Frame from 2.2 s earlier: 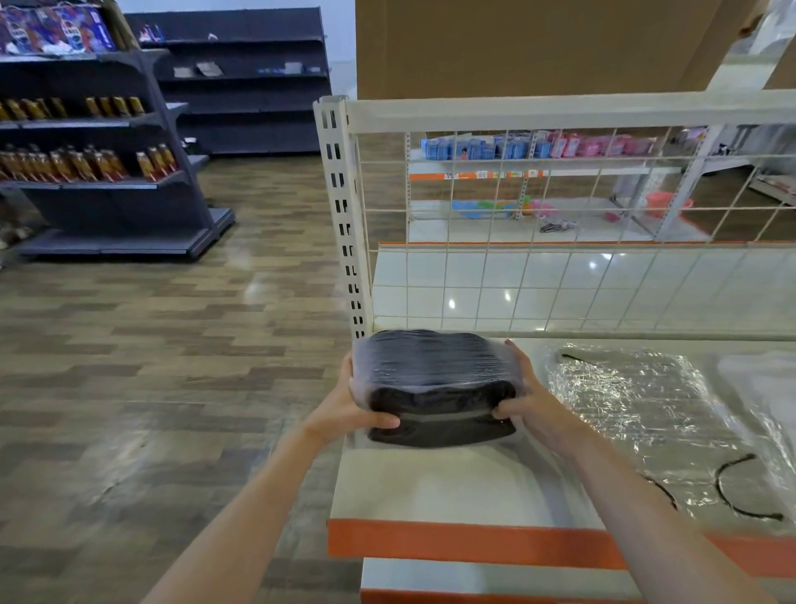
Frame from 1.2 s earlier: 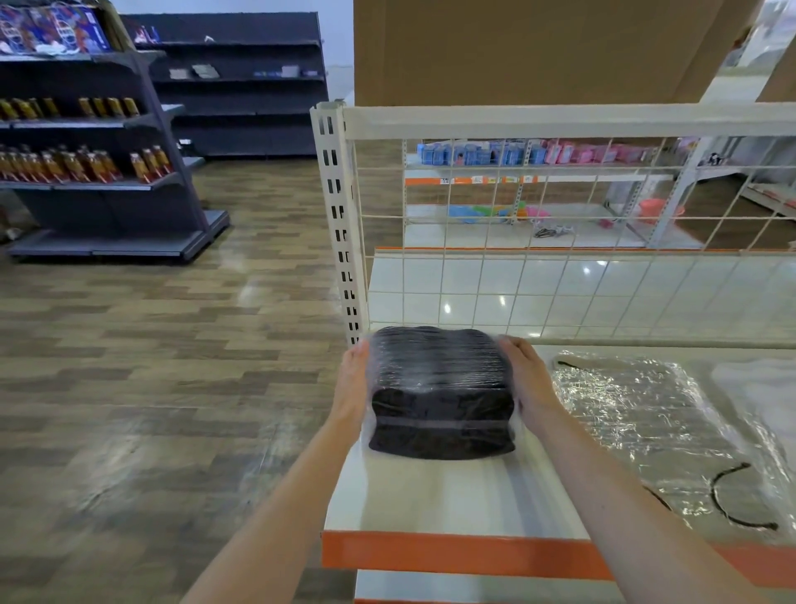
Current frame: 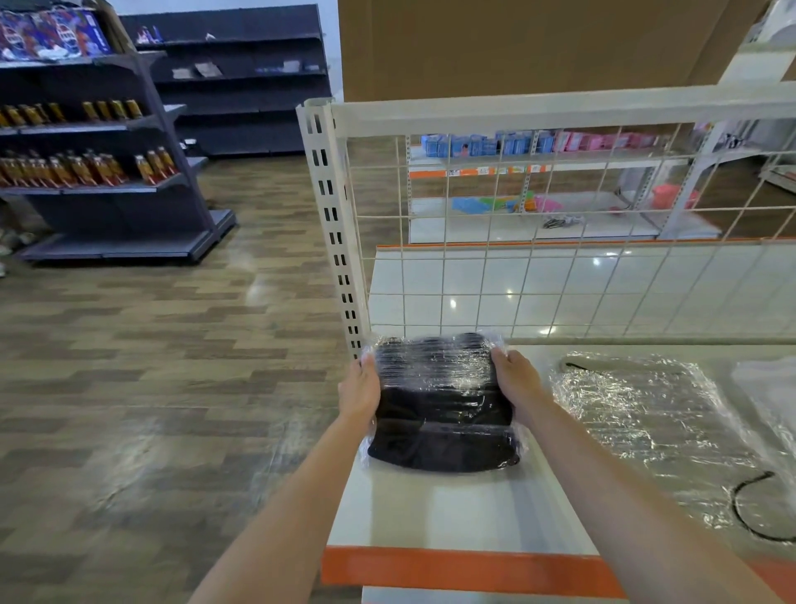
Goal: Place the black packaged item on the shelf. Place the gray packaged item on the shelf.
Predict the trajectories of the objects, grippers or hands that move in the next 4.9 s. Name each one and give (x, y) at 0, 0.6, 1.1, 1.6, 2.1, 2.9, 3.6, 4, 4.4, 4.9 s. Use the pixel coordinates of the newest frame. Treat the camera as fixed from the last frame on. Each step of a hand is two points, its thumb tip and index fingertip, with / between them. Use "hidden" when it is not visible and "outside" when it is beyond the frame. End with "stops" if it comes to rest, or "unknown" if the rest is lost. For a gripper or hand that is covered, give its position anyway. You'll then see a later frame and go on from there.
black mask pack in plastic: (440, 402) (443, 429) stops
gray mask pack with black loops: (672, 442) (672, 442) (672, 442) (676, 456) (716, 466) (707, 429) (704, 448) (704, 437) (717, 447) (722, 436)
left hand: (364, 353)/(364, 361) (382, 342)/(375, 341) (577, 399)/(554, 358) (621, 372)/(557, 387) (675, 501)/(604, 392) (658, 475)/(644, 419) (619, 443)/(597, 404) (648, 429)/(595, 393) (667, 486)/(632, 429) (653, 432)/(643, 428)
right hand: (492, 347)/(489, 366) (510, 347)/(513, 355) (651, 395)/(648, 373) (708, 398)/(717, 384) (761, 498)/(734, 411) (746, 455)/(740, 358) outside/(722, 402) (781, 493)/(741, 398) (783, 492)/(726, 424) outside/(742, 412)

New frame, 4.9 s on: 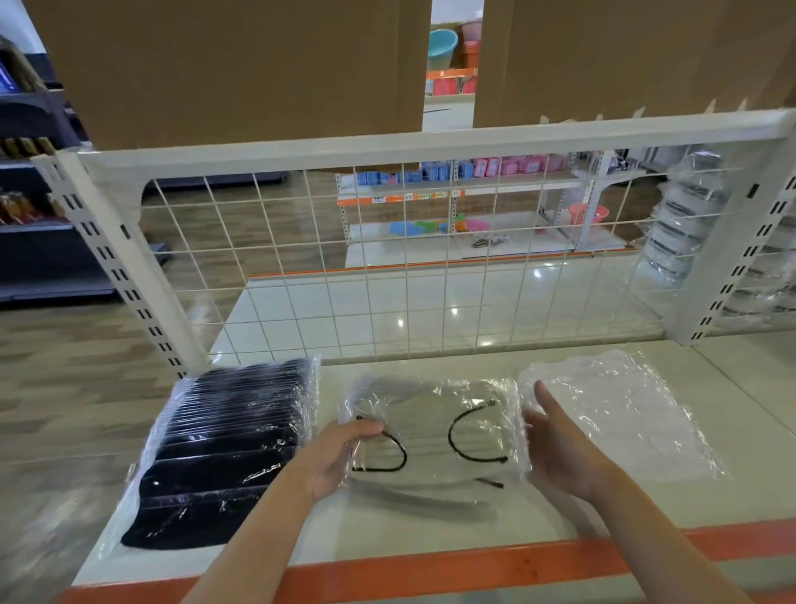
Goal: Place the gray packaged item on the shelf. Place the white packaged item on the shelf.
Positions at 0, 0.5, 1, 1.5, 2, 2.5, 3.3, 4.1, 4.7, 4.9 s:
gray mask pack with black loops: (433, 436) (432, 420) (426, 428) (428, 416) (427, 425) (430, 433) (426, 432) (426, 424) (420, 432) (422, 432)
left hand: (393, 438)/(393, 435) (403, 459)/(362, 377) (387, 470)/(370, 394) (403, 460)/(367, 384) (395, 435)/(364, 391) (350, 379)/(358, 377) (396, 441)/(359, 389) (398, 446)/(345, 371) (388, 446)/(340, 376) (392, 435)/(364, 362)
right hand: (527, 380)/(484, 412) (488, 472)/(496, 377) (478, 468)/(479, 381) (481, 458)/(484, 371) (482, 464)/(484, 390) (494, 453)/(483, 379) (479, 460)/(471, 395) (478, 452)/(481, 368) (471, 436)/(505, 366) (473, 430)/(504, 374)

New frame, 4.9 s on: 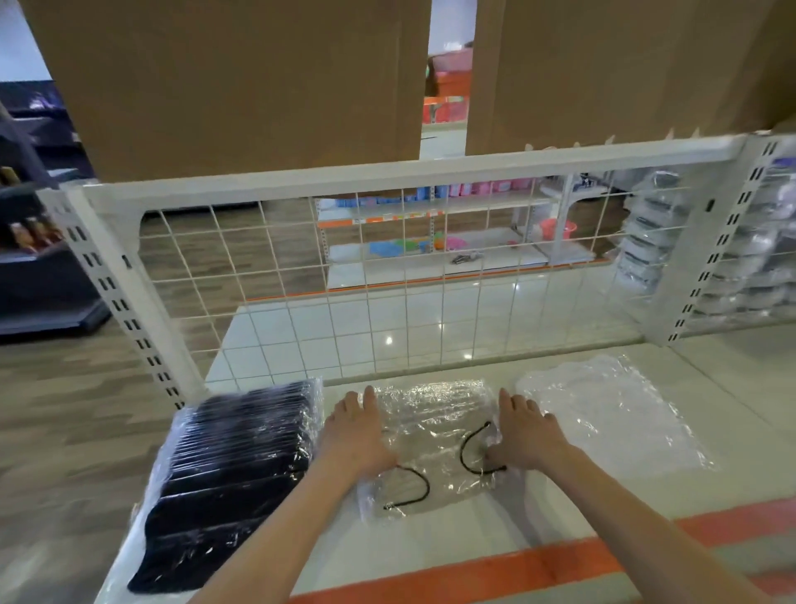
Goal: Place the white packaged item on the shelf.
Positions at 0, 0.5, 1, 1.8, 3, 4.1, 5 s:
white mask pack in plastic: (609, 417) (609, 417) (604, 405) (645, 421) (635, 370) (627, 393) (603, 391)
left hand: (403, 449)/(368, 380) (540, 402)/(513, 364) (577, 417)/(509, 374) (630, 442)/(592, 407) (616, 382)/(566, 350) (552, 371)/(569, 369) (585, 416)/(520, 369)
right hand: (479, 439)/(503, 382) (593, 408)/(591, 383) (630, 409)/(642, 365) (685, 442)/(647, 368) (678, 388)/(656, 355) (669, 348)/(665, 371) (662, 398)/(652, 374)

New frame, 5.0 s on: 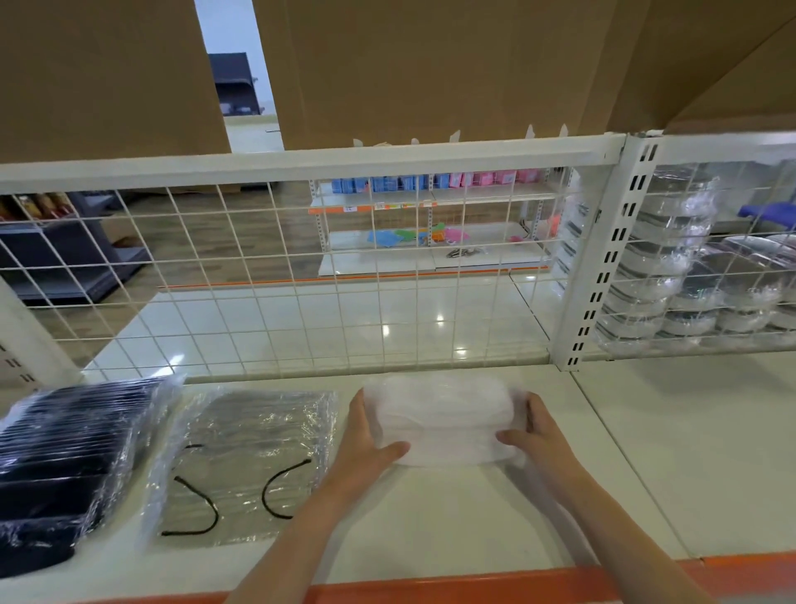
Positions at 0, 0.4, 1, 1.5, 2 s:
white mask pack in plastic: (445, 420) (444, 421) (446, 433) (443, 435) (426, 446)
left hand: (411, 447)/(368, 386) (396, 438)/(364, 387) (386, 437)/(368, 409) (392, 437)/(376, 398) (376, 429)/(366, 388)
right hand: (498, 436)/(504, 406) (501, 434)/(498, 394) (496, 429)/(514, 396) (500, 428)/(489, 378) (472, 426)/(470, 387)

